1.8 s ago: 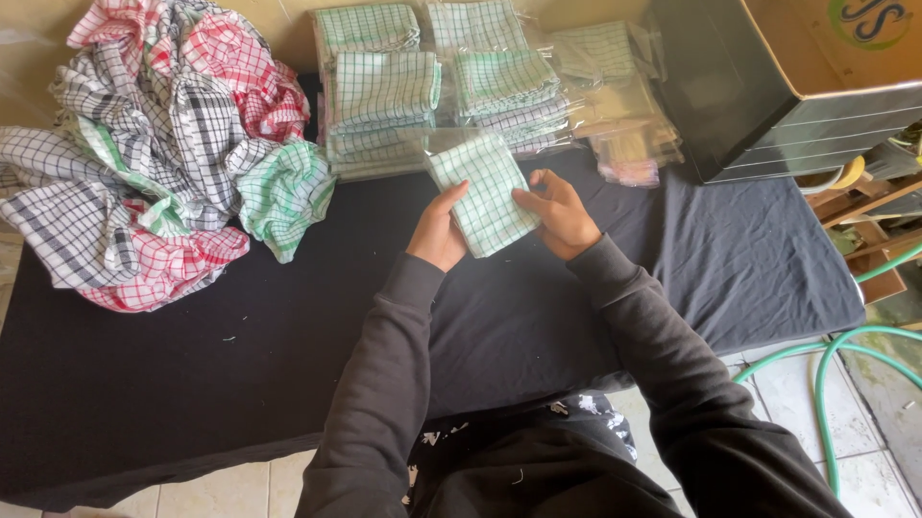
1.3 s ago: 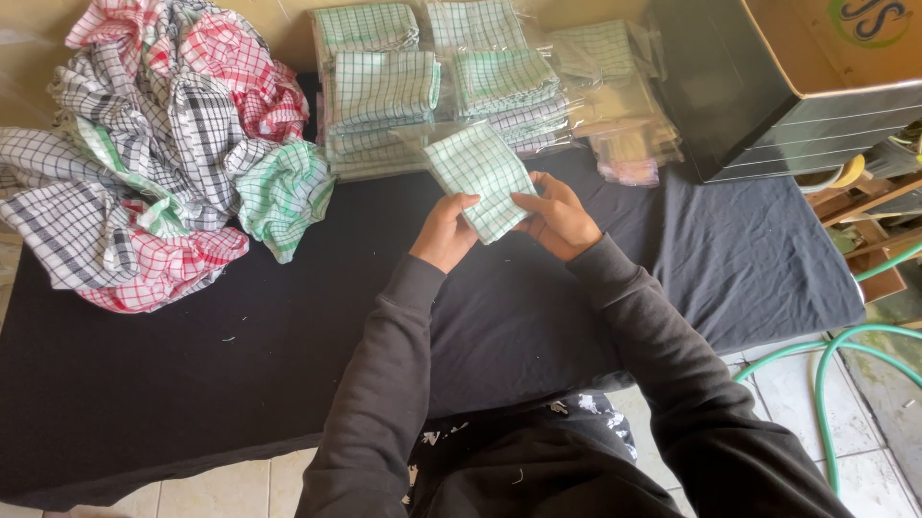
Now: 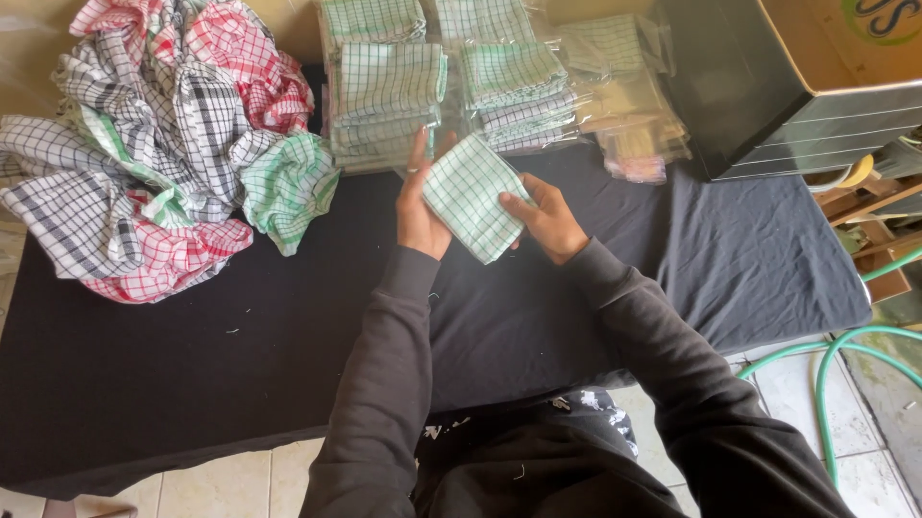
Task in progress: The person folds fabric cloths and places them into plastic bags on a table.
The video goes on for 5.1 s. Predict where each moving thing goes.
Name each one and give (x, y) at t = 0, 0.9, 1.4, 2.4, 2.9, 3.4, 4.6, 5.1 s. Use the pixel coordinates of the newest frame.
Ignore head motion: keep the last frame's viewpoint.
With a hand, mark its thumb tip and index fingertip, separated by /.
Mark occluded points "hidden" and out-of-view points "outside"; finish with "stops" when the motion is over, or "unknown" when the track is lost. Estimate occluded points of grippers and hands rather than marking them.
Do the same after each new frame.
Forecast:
folded green checked cloth: (477, 197) (444, 185) (471, 174) (486, 175) (484, 178) (483, 173) (448, 171) (466, 185)
clear plastic bag: (465, 189) (434, 177) (453, 164) (482, 179) (479, 180) (489, 180) (457, 174) (469, 185)
left hand: (422, 159)/(420, 127) (403, 151)/(399, 135) (378, 152)/(413, 129) (426, 158)/(438, 143) (467, 168)/(461, 147) (477, 174)/(464, 149) (409, 148)/(428, 143) (388, 157)/(443, 147)
right hand: (499, 194)/(497, 197) (473, 221)/(460, 190) (504, 201)/(492, 174) (497, 192)/(491, 175) (497, 182)/(487, 174) (503, 181)/(495, 182) (492, 219)/(459, 185) (495, 224)/(470, 191)

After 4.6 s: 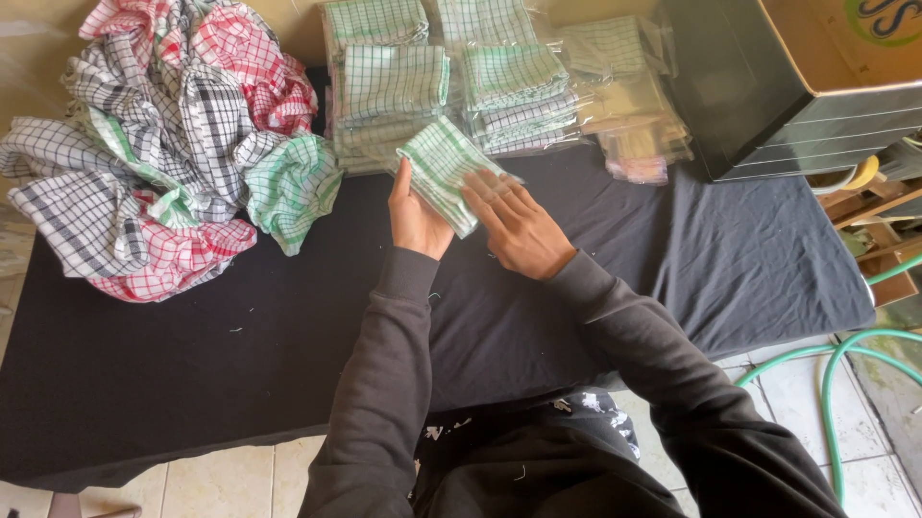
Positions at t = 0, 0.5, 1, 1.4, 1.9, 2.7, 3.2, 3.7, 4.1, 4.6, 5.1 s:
folded green checked cloth: (449, 173) (467, 187) (464, 173) (446, 193) (460, 190) (448, 197) (463, 197) (483, 186) (483, 197) stops
clear plastic bag: (458, 176) (470, 187) (473, 178) (459, 196) (470, 194) (468, 208) (482, 205) (492, 189) (489, 197) stops
left hand: (411, 150)/(429, 145) (390, 159)/(445, 149) (425, 161)/(452, 150) (410, 162)/(455, 144) (417, 162)/(454, 152) (415, 161)/(465, 136) (422, 157)/(431, 138) (446, 168)/(439, 173) (443, 175)/(443, 171) (439, 173)/(437, 165) (443, 173)/(437, 173)
right hand: (492, 220)/(460, 187) (495, 226)/(470, 193) (484, 210)/(465, 179) (469, 228)/(450, 191) (497, 221)/(461, 185) (473, 239)/(447, 207) (480, 226)/(459, 181) (513, 205)/(501, 187) (523, 176)/(513, 188) (524, 192)/(523, 204) (544, 184)/(525, 182)

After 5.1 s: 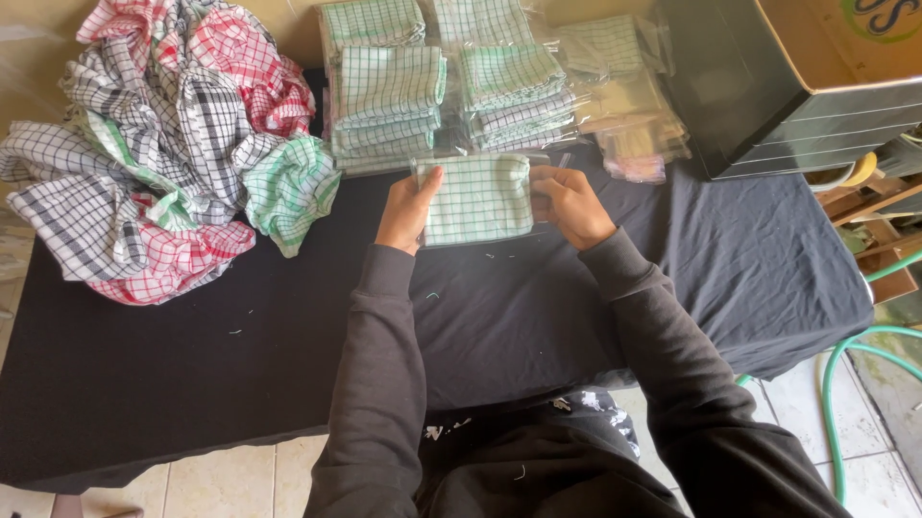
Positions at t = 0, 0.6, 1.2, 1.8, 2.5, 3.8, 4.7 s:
folded green checked cloth: (475, 200) (471, 214) (472, 206) (474, 205) (477, 212) (482, 193) (643, 4)
clear plastic bag: (481, 200) (476, 214) (476, 203) (484, 204) (481, 203) (482, 189) (643, 9)
left hand: (439, 172)/(433, 173) (448, 194)/(423, 184) (477, 207)/(468, 173) (486, 187)/(479, 154) (493, 160)/(481, 145) (454, 160)/(451, 158) (444, 177)/(453, 183)
right hand: (540, 182)/(521, 180) (521, 199)/(523, 197) (485, 221)/(485, 179) (541, 190)/(546, 166) (562, 154)/(562, 139) (508, 173)/(512, 179) outside/(691, 12)

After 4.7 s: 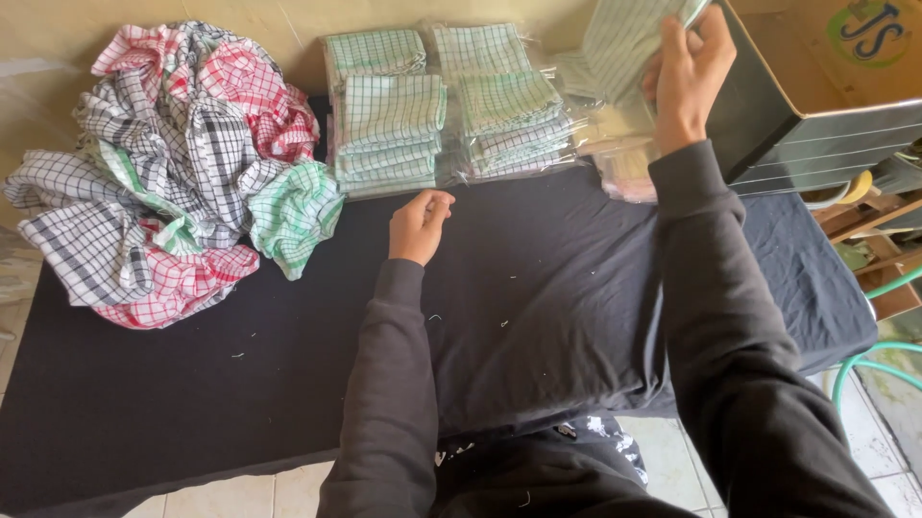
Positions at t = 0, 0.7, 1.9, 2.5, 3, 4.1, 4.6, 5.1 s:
folded green checked cloth: (634, 36) (591, 61) stops
clear plastic bag: (634, 40) (598, 61) stops
black and white checked cloth: (215, 160) (215, 160) (215, 160) (224, 125) (329, 64) (438, 233) (516, 191) (528, 216)
left hand: (444, 200)/(453, 207) (450, 203)/(458, 209) (288, 161)/(279, 148) (180, 81)/(187, 100) outside (536, 206)/(532, 203) (434, 140)/(425, 135) (503, 144)/(494, 153)
right hand: (667, 23)/(679, 45) (622, 86)/(616, 75) (588, 176)/(582, 169) (589, 177)/(578, 172) (589, 178)/(577, 174) (539, 195)/(540, 205) (629, 146)/(621, 149) (581, 185)/(610, 118)

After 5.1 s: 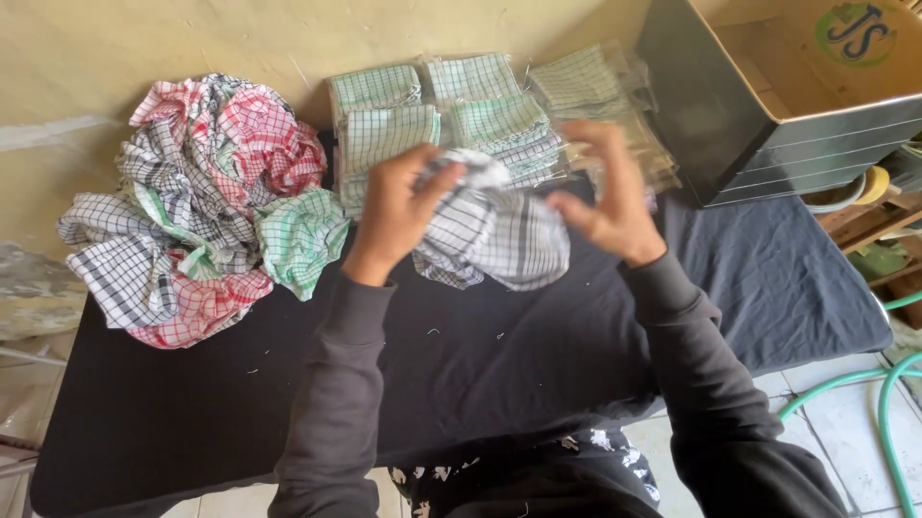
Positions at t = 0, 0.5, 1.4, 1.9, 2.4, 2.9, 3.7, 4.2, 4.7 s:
black and white checked cloth: (487, 227) (488, 207) (532, 332) (535, 342) (489, 287) (491, 292) (490, 291) (484, 292) (486, 304)
left hand: (461, 164)/(458, 172) (400, 215)/(404, 187) (438, 307)/(429, 283) (420, 350)/(402, 326) (354, 239)/(346, 236) (360, 244)/(350, 259) (370, 281)/(378, 266) (419, 406)/(385, 400) (406, 412)/(398, 401)
right hand: (544, 196)/(566, 133) (619, 139)/(603, 134) (589, 214)/(580, 215) (583, 244)/(584, 224) (583, 197)/(578, 187) (582, 229)/(576, 198) (579, 235)/(571, 229) (623, 351)/(622, 345) (648, 381)/(625, 362)

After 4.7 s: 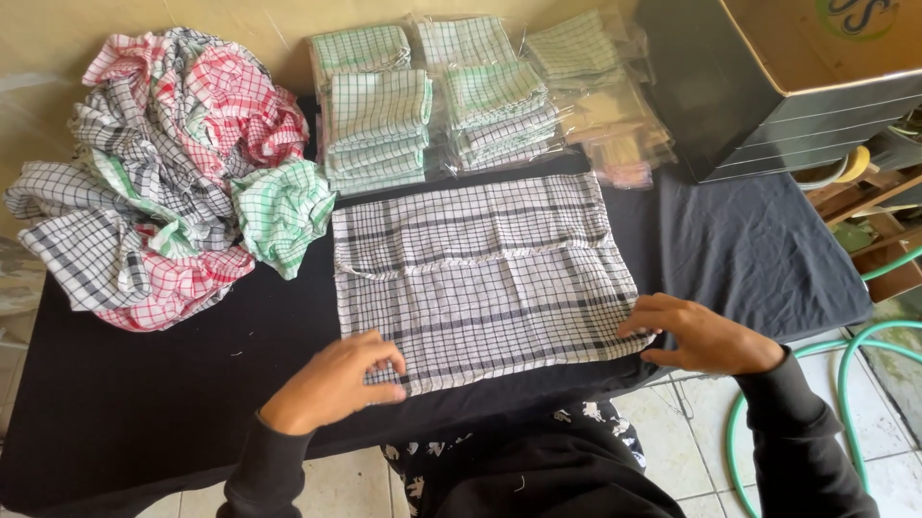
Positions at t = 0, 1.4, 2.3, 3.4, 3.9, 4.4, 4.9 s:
left hand: (400, 391)/(392, 380) (357, 254)/(334, 239) (365, 221)/(340, 212) (413, 242)/(398, 209) (363, 291)/(358, 258) (388, 391)/(380, 383) (383, 402)/(384, 398)
right hand: (642, 357)/(620, 338) (590, 217)/(604, 196) (584, 185)/(587, 164) (519, 222)/(516, 185) (593, 230)/(585, 199) (646, 280)/(635, 268) (636, 292)/(615, 279)

